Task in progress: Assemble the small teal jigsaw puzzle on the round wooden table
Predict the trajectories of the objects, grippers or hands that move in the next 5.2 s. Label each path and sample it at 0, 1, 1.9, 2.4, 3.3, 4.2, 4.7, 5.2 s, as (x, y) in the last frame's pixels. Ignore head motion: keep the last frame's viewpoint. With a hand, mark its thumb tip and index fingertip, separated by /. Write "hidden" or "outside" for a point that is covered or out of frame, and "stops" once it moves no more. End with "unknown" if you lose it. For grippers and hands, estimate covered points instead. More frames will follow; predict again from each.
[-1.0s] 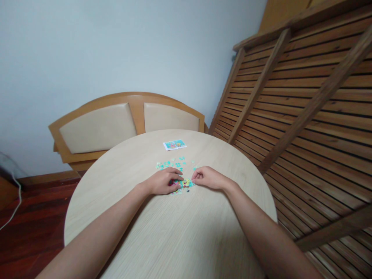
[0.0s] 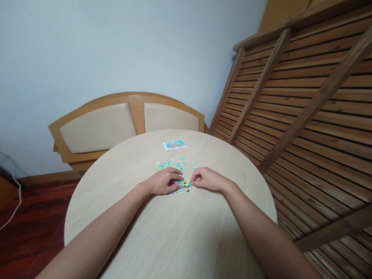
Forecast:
small pale puzzle piece: hidden hidden hidden (170, 168) (184, 171) (184, 174) (186, 188) (185, 189)
left hand: (179, 187)/(185, 182) (180, 182)/(184, 178) (167, 174)/(168, 173) (166, 169)/(166, 171) (183, 171)/(183, 171) (181, 176)/(183, 174) (179, 184)/(183, 180) (179, 184)/(183, 181)
right hand: (192, 185)/(191, 185) (198, 170)/(197, 167) (198, 171)/(196, 169) (197, 171)/(195, 170) (185, 172)/(188, 174) (185, 178)/(183, 172) (187, 192)/(186, 187) (187, 194)/(185, 191)

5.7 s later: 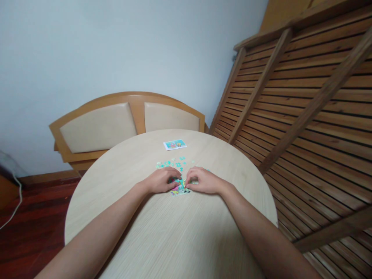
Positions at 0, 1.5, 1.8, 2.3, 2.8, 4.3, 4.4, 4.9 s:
left hand: (179, 184)/(183, 181) (156, 166)/(157, 165) (168, 170)/(171, 166) (175, 173)/(179, 168) (177, 176)/(181, 173) (183, 190)/(188, 185) stops
right hand: (187, 186)/(186, 188) (202, 168)/(200, 165) (198, 169)/(196, 167) (188, 173)/(182, 169) (188, 172)/(184, 167) (193, 175)/(192, 174) (194, 176)/(193, 175) (195, 177)/(188, 174)

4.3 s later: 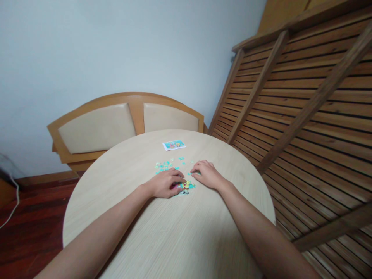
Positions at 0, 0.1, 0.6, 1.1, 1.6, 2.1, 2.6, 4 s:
left hand: (182, 190)/(188, 185) (182, 190)/(187, 185) (182, 189)/(187, 184) (182, 190)/(187, 184) (181, 190)/(187, 184) (182, 189)/(187, 184) (182, 190)/(187, 184) (157, 166)/(159, 166)

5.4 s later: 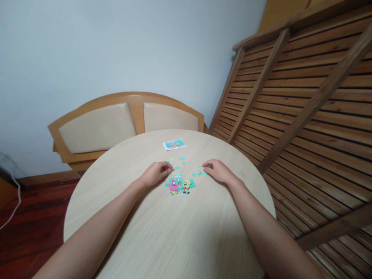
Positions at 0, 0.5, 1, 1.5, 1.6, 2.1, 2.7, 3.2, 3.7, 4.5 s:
partly assembled cartoon jigsaw: (180, 185) (180, 185) (180, 185) (180, 185) (180, 185) (180, 185) (180, 185) (178, 184) (190, 178) (190, 178)
small teal puzzle piece: hidden hidden hidden hidden hidden hidden (175, 167) (174, 169) (174, 171) (178, 181)
left hand: (171, 171)/(172, 171) (171, 172)/(172, 171) (178, 185)/(179, 178) (174, 180)/(176, 175) (170, 173)/(172, 170) (166, 167)/(167, 161) (173, 170)/(176, 165) (172, 172)/(175, 171) (170, 173)/(174, 172) (177, 183)/(181, 180)
right hand: (204, 169)/(202, 167) (202, 172)/(201, 170) (208, 168)/(204, 167) (206, 172)/(205, 170) (206, 171)/(204, 169) (206, 169)/(203, 168) (206, 169)/(203, 167) (177, 191)/(174, 175) (191, 183)/(189, 171) (191, 181)/(190, 168)

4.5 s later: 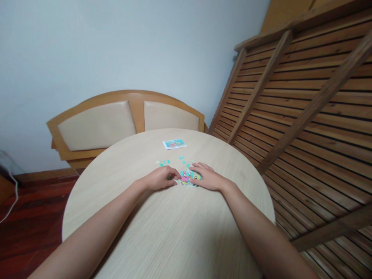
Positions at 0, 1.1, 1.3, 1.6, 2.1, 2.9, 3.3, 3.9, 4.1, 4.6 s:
partly assembled cartoon jigsaw: (188, 178) (187, 180) (186, 180) (184, 182) (185, 183) (185, 184) (185, 185) stops
small teal puzzle piece: hidden hidden hidden hidden (171, 177) (170, 177) (171, 177) (176, 175) stops
left hand: (176, 183)/(180, 180) (178, 181)/(178, 182) (170, 179)/(172, 172) (167, 180)/(168, 174) (169, 179)/(173, 177) (170, 178)/(170, 177) (170, 179)/(171, 177) (176, 176)/(176, 176) (178, 175)/(180, 177) (178, 175)/(181, 177)
right hand: (189, 181)/(189, 168) (188, 183)/(186, 170) (187, 184)/(186, 170) (186, 187)/(184, 172) (186, 187)/(184, 173) (187, 189)/(184, 174) (187, 190)/(184, 174) (187, 191)/(183, 175) stops

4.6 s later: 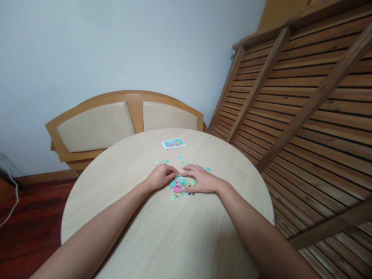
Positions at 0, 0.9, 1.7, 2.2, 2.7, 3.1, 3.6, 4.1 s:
left hand: (177, 175)/(179, 176) (177, 176)/(178, 177) (156, 163)/(156, 162) (166, 167)/(167, 165) (168, 172)/(171, 169) (176, 183)/(181, 172) (177, 188)/(181, 177) (175, 185)/(179, 173)
right hand: (184, 193)/(179, 176) (184, 193)/(180, 176) (184, 193)/(180, 178) (185, 189)/(181, 174) (204, 168)/(200, 164) (201, 173)/(199, 171) (201, 174)/(200, 173) (199, 171)/(197, 169)

